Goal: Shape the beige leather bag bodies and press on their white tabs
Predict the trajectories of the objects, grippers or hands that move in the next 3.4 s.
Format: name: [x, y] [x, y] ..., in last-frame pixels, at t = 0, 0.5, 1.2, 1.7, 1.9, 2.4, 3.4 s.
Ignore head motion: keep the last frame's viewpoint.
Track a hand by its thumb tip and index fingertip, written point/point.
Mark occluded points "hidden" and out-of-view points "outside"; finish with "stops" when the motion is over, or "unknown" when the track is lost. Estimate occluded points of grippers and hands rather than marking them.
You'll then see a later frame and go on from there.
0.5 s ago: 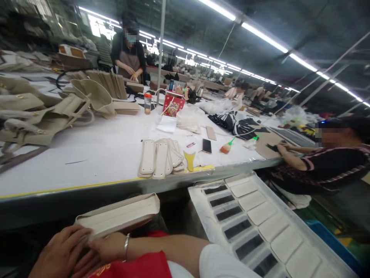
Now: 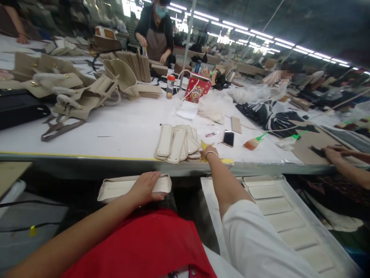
yellow Y-shaped tool: [204, 145] [222, 150] [174, 182] [172, 184] [173, 184] [170, 185] [177, 196]
right hand: [200, 147]/[206, 151] [214, 156]/[217, 154] [168, 167]/[173, 172] [166, 167]/[171, 171] [166, 168]/[171, 171] [160, 170]/[166, 173] [175, 194]/[174, 194]

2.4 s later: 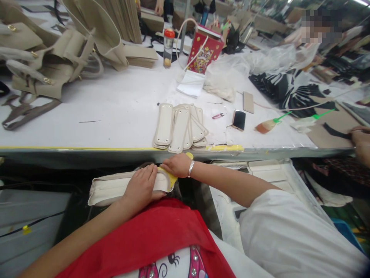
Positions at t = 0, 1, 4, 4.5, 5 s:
yellow Y-shaped tool: [172, 177] [182, 193] [185, 149] [180, 145] [168, 147]
left hand: [163, 192]/[157, 169] [165, 191]/[164, 169] [165, 195]/[166, 173] [163, 196]/[163, 172] [164, 195]/[163, 171]
right hand: [161, 166]/[167, 167] [179, 196]/[179, 193] [170, 156]/[171, 147] [166, 151]/[168, 144] [156, 148]/[157, 152]

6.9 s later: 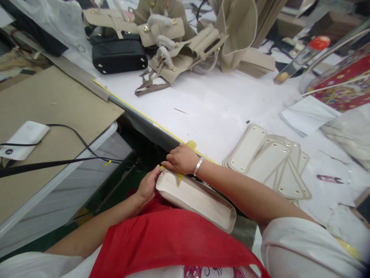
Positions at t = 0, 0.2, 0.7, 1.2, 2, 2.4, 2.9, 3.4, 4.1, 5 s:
beige leather bag body: [195, 201] [198, 200] [204, 201] [188, 215] [183, 220] [193, 208] [201, 205] [207, 206] [189, 215] [199, 203]
yellow Y-shaped tool: [180, 171] [181, 173] [187, 186] [208, 199] [151, 204] [155, 201] [157, 201] [157, 197] [211, 146] [216, 147]
left hand: [160, 166]/[168, 169] [162, 168]/[167, 170] [175, 169]/[178, 166] [161, 171]/[166, 170] [151, 160]/[172, 168] [157, 161]/[174, 166] [174, 168]/[173, 167] [188, 172]/[180, 169] [164, 177]/[169, 166] [171, 195]/[183, 174]
right hand: [162, 164]/[171, 162] [165, 164]/[173, 163] [174, 169]/[182, 172] [206, 199]/[208, 200] [153, 199]/[154, 205] [158, 195]/[158, 203] [158, 196]/[154, 202] [162, 192]/[156, 199] [215, 141]/[212, 148] [207, 222]/[213, 192]

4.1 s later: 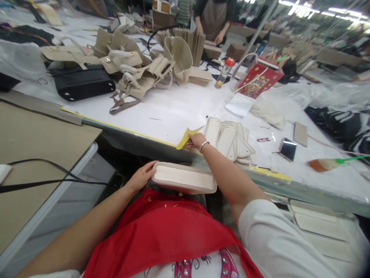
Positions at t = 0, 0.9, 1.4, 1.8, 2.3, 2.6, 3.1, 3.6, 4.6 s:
beige oblong base panel with studs: [212, 132] [212, 132] [212, 132] [212, 132] [212, 132] [214, 133] [223, 124] [178, 176] [177, 176]
left hand: [159, 168]/[160, 161] [168, 182]/[172, 164] [157, 181]/[168, 165] [157, 178]/[168, 164] [176, 177]/[181, 154] [211, 165]/[212, 150] [204, 129]/[207, 127] [168, 168]/[161, 169] [169, 167]/[161, 163]
right hand: [188, 132]/[188, 138] [200, 191]/[198, 169] [205, 197]/[200, 170] [209, 196]/[204, 171] [211, 154]/[213, 142] [214, 146]/[216, 147] [271, 129]/[261, 128] [218, 180]/[221, 189] [218, 179]/[220, 188]

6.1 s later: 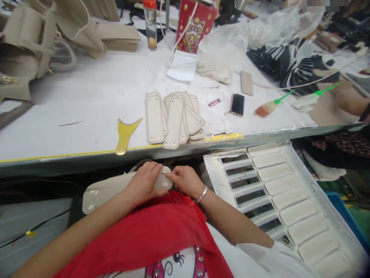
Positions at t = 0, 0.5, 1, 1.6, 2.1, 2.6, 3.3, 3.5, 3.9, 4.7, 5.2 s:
beige oblong base panel with studs: [124, 188] [126, 187] [121, 189] [113, 193] [110, 192] [110, 191] [106, 196] [110, 194] [110, 194] [108, 190] [106, 187]
left hand: [166, 190]/[164, 172] [166, 187]/[164, 172] [161, 197]/[156, 167] [82, 199]/[80, 205] [79, 198]/[84, 204] [83, 197]/[83, 205] [82, 200]/[81, 207] [81, 199]/[79, 208] [83, 199]/[81, 207] [82, 197]/[83, 206] [83, 197]/[84, 204]
right hand: [165, 174]/[173, 182] [166, 174]/[174, 181] [165, 175]/[174, 176] [158, 176]/[168, 174] [157, 175]/[167, 174] [158, 175]/[167, 175] [124, 205]/[119, 174] [123, 205]/[121, 176] [124, 207]/[120, 177] [125, 205]/[122, 177] [124, 203]/[125, 170]

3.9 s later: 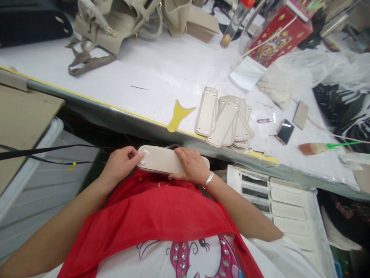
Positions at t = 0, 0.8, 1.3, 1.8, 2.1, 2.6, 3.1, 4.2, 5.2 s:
beige oblong base panel with studs: [172, 161] [171, 160] [172, 159] [171, 161] [171, 160] [183, 161] [180, 160] [173, 162] [174, 160]
left hand: [144, 156]/[136, 161] [143, 154]/[137, 161] [142, 154]/[137, 160] [144, 152]/[139, 159] [145, 153]/[139, 159] [167, 160]/[155, 168] [159, 156]/[149, 161] [154, 157]/[148, 152] [144, 157]/[137, 160]
right hand: [170, 177]/[173, 152] [171, 176]/[174, 152] [175, 174]/[179, 147] [182, 161]/[187, 155] [183, 157]/[187, 157] [183, 163]/[187, 150] [192, 160]/[191, 153] [195, 181]/[192, 156] [172, 175]/[177, 154]

